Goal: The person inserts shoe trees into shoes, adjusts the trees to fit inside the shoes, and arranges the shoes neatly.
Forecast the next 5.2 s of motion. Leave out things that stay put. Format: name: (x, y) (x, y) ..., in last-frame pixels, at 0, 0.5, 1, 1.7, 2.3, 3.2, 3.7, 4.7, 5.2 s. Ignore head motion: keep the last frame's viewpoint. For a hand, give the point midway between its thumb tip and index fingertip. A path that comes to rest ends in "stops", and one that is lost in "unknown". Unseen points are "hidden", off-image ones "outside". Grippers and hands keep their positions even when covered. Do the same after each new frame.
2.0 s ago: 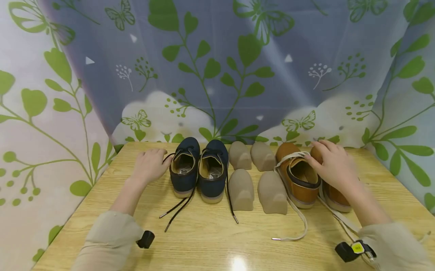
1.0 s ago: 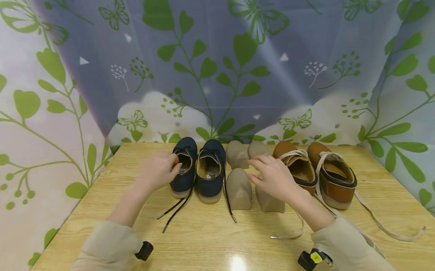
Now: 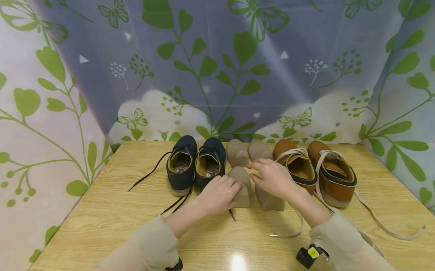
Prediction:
beige shoe tree insert: (241, 186) (240, 186) (240, 186) (242, 172) (202, 147) (163, 147) (164, 150) (162, 160) (163, 164)
left hand: (238, 191) (238, 192) (239, 192) (239, 178) (201, 155) (163, 152) (165, 155) (161, 158) (163, 160)
right hand: (248, 171) (273, 169) (282, 171) (285, 175) (283, 174) (254, 171) (211, 177) (187, 179) (187, 178)

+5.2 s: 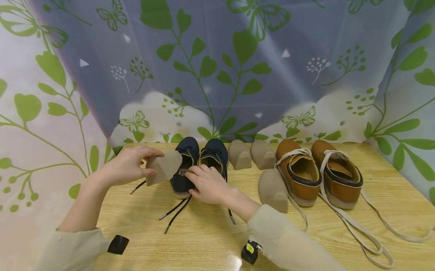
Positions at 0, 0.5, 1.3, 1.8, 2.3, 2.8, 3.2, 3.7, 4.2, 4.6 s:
beige shoe tree insert: (164, 167) (166, 168) (173, 166) (175, 165) (176, 165) (177, 165) (180, 165) stops
left hand: (163, 163) (167, 161) (175, 158) (178, 156) (179, 158) (178, 159) (182, 163) stops

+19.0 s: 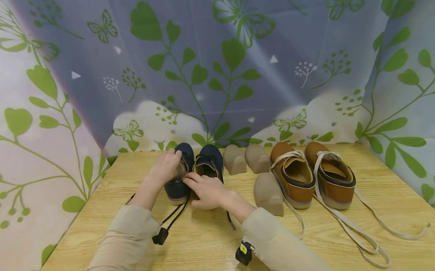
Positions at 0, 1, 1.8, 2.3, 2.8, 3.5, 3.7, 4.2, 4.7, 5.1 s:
left hand: (181, 161) (180, 161) (184, 172) (193, 180) (196, 186) stops
right hand: (189, 188) (189, 188) (192, 185) (203, 182) (224, 175) (241, 164) (237, 158) (232, 154) (233, 159) (232, 162)

